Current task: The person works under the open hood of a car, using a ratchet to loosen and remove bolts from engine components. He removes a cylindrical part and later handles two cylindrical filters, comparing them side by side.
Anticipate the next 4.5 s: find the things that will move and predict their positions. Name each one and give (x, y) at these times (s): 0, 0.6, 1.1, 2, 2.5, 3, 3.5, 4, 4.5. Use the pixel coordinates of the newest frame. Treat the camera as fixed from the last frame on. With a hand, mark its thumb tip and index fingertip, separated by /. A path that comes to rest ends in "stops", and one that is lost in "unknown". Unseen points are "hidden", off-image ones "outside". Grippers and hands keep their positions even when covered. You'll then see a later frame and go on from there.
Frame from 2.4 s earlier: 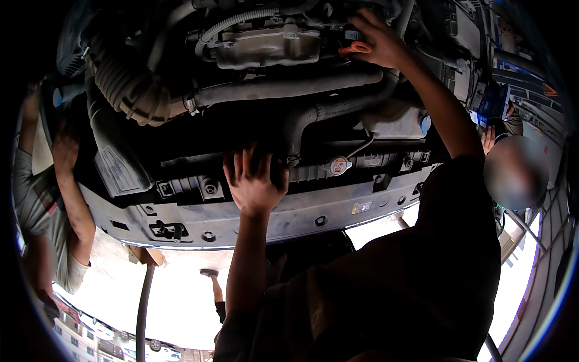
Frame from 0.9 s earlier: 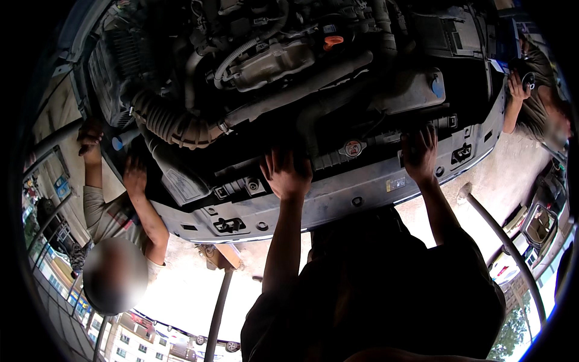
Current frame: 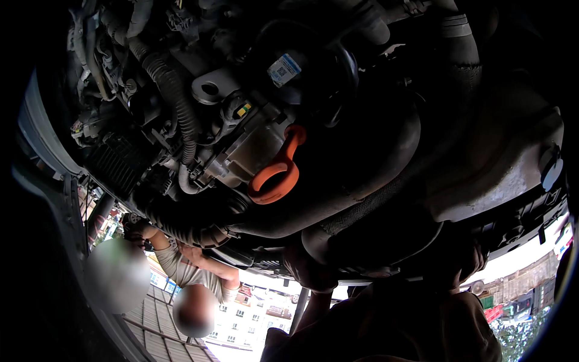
black cylindrical filter with blue-white label: (294, 62) (294, 62) (294, 62) (295, 63) (286, 67) (290, 69) (299, 80) (237, 101) (179, 194)
left hand: (325, 258)/(313, 247) (233, 128)/(205, 85) (252, 120)/(229, 90) (212, 160)/(212, 104) (258, 85)/(266, 38) (268, 72)/(296, 33) (274, 71)/(297, 32) (213, 179)/(175, 23) (166, 339)/(116, 305)
right hand: (433, 261)/(448, 244) (440, 239)/(451, 217) (427, 182)/(424, 153) (400, 111)/(369, 93) (405, 117)/(356, 140) (407, 101)/(376, 127) (409, 132)/(390, 105) (411, 125)/(380, 95) (449, 83)/(398, 67)

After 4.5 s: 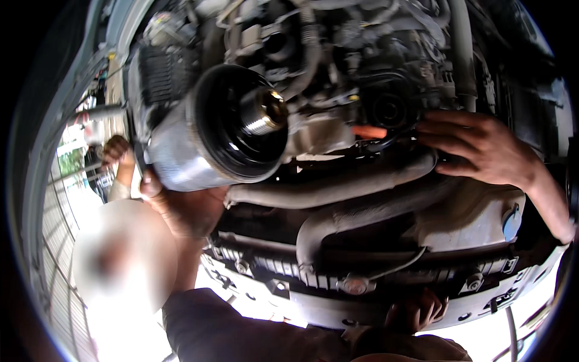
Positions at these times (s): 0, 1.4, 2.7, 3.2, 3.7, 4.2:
black cylindrical filter with blue-white label: (222, 131) (341, 313) (363, 343) (369, 337) (349, 330) (334, 326)
left hand: (126, 218)/(122, 128) (366, 319)/(338, 295) (378, 328)/(355, 322) (382, 317)/(354, 317) (375, 311)/(332, 305) (367, 300)/(329, 298)
right hand: (452, 152)/(426, 134) (399, 327)/(403, 324) (362, 358)/outside outside outside (448, 351)/(469, 354)

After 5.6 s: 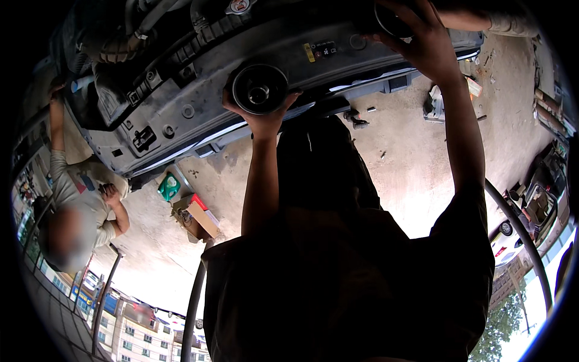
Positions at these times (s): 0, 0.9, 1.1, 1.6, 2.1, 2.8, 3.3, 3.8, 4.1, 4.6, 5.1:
black cylindrical filter with blue-white label: (261, 89) (247, 99) (247, 99) (250, 95) (260, 104) (361, 239) (381, 285) (346, 330) (354, 326) (278, 317) (229, 307)
black cylindrical filter with silver rim: (398, 18) (320, 166) (313, 178) (253, 169) (243, 159) (301, 169) (340, 167) (330, 155) (325, 148) (264, 208) (257, 252)
left hand: (304, 96)/(235, 81) (323, 180)/(257, 135) (330, 183)/(295, 145) (291, 183)/(247, 153) (286, 177)/(240, 150) (290, 177)/(245, 144) (317, 172)/(274, 134) (317, 172)/(273, 132) (312, 174)/(268, 131) (290, 217)/(249, 156) (278, 280)/(243, 229)
right hand: (386, 38)/outside (340, 180)/(322, 149) (314, 196)/(288, 171) (286, 113)/(268, 44) (295, 117)/(274, 61) (400, 212)/(379, 153) (414, 232)/(427, 189) (403, 258)/(397, 243) (411, 247)/(417, 208) (329, 279)/(333, 223) (282, 269)/(237, 246)

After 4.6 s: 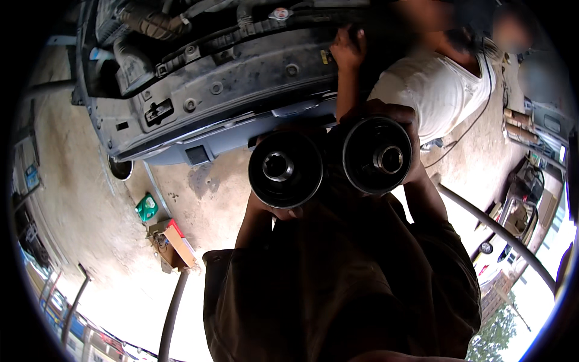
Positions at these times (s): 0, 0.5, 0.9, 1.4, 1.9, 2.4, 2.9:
black cylindrical filter with blue-white label: (375, 155) (270, 243) (232, 246) (195, 261) (134, 227) (117, 199) (127, 189)
black cylindrical filter with silver rim: (287, 169) (272, 225) (240, 242) (208, 250) (155, 226) (132, 200) (143, 191)
left hand: (310, 180)/(277, 121) (295, 256)/(255, 204) (257, 253)/(239, 226) (216, 257)/(204, 242) (159, 232)/(155, 222) (132, 201)/(133, 199) (143, 188)/(143, 191)
right hand: (371, 200)/(381, 113) (307, 229)/(273, 184) (261, 237)/(233, 213) (215, 249)/(195, 235) (154, 223)/(139, 209) (130, 194)/(122, 189) (134, 185)/(126, 185)

